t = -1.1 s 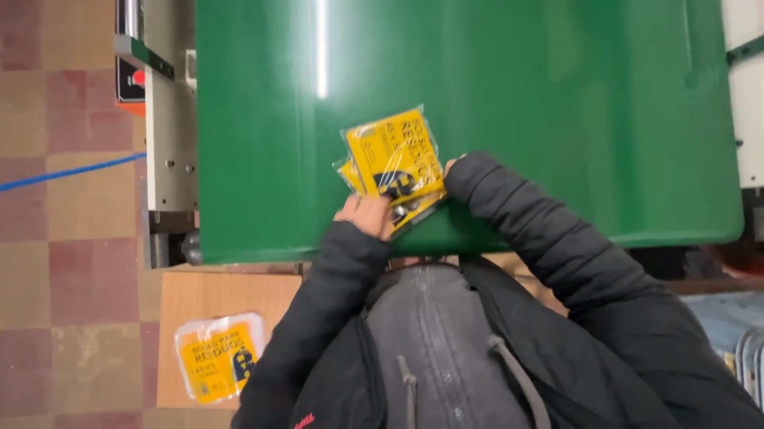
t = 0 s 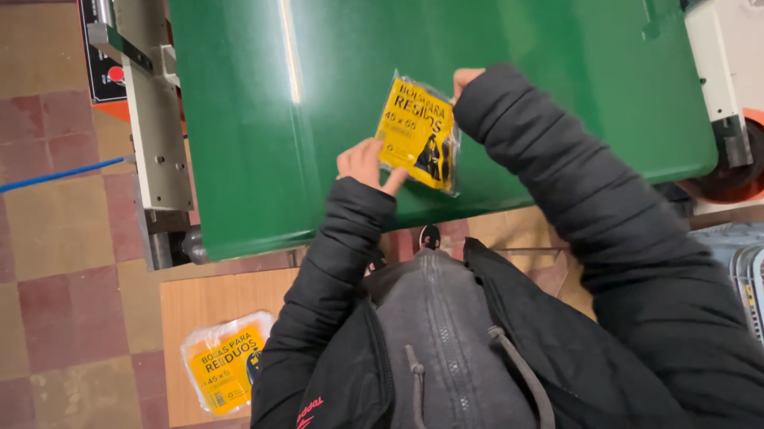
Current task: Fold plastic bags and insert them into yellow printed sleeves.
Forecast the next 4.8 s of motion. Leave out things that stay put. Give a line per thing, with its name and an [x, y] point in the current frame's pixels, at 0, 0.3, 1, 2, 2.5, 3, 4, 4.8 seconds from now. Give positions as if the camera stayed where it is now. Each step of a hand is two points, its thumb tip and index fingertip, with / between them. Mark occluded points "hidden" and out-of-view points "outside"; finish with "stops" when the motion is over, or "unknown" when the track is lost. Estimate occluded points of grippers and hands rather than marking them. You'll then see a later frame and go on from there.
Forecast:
pair of yellow printed bag packets: [418, 135] [446, 137] [554, 246] outside outside outside stops
black plastic bag: hidden hidden hidden hidden hidden hidden [565, 33] [577, 110]
left hand: [405, 177]/[380, 146] [409, 162]/[382, 122] [523, 226]/[536, 216] [669, 343]/[678, 337] [506, 263]/[507, 263] [537, 261]/[518, 270] [502, 224]/[511, 174] [488, 75]/[475, 71]
right hand: [453, 105]/[463, 102] [477, 116]/[474, 110] [598, 283]/[599, 269] outside outside outside [549, 225]/[586, 180] [617, 28]/[619, 19]

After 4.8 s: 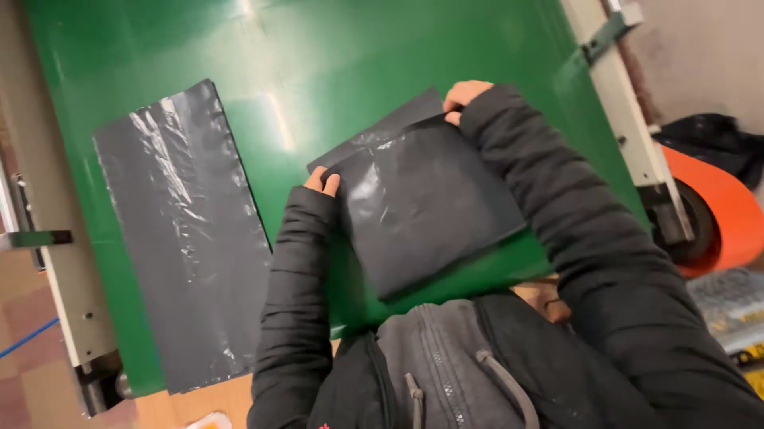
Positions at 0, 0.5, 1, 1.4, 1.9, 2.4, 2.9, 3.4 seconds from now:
black plastic bag: [418, 200] [413, 174] [413, 192] [451, 176] [474, 187] [475, 192] [469, 208] [469, 208]
black plastic bag: [185, 238] [185, 238] [185, 238] [185, 238] [185, 238] [185, 238] [191, 244] [213, 236]
left hand: [338, 179]/[333, 173] [371, 175]/[363, 168] [320, 226]/[347, 210] [432, 215]/[412, 177] [438, 263]/[429, 258] [439, 178]/[427, 179] [291, 317]/[270, 285] [232, 334]/[227, 324]
right hand: [449, 118]/[450, 110] [417, 118]/[413, 102] [477, 182]/[471, 180] [402, 206]/[410, 186] [454, 255]/[436, 221] [501, 198]/[487, 195] [358, 304]/[332, 276] [368, 280]/[361, 271]

